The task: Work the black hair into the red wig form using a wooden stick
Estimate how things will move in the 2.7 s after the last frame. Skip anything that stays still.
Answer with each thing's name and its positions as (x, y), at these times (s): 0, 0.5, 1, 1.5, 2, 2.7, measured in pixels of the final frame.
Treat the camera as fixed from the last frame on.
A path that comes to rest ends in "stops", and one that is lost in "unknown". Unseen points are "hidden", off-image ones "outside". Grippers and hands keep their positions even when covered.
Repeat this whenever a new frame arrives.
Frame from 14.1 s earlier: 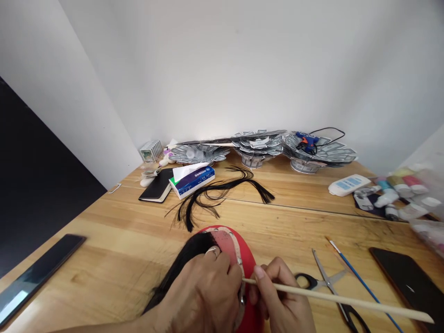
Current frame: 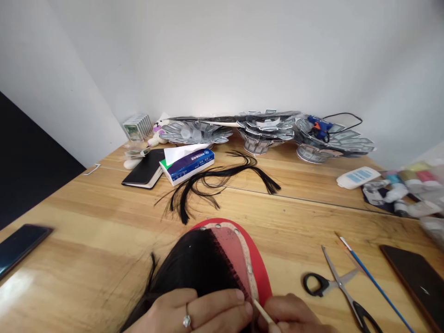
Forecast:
long wooden stick: hidden hidden outside outside (373, 327) (378, 330)
black wig hair: hidden (191, 265) (193, 263) (194, 254) (193, 255) (193, 260)

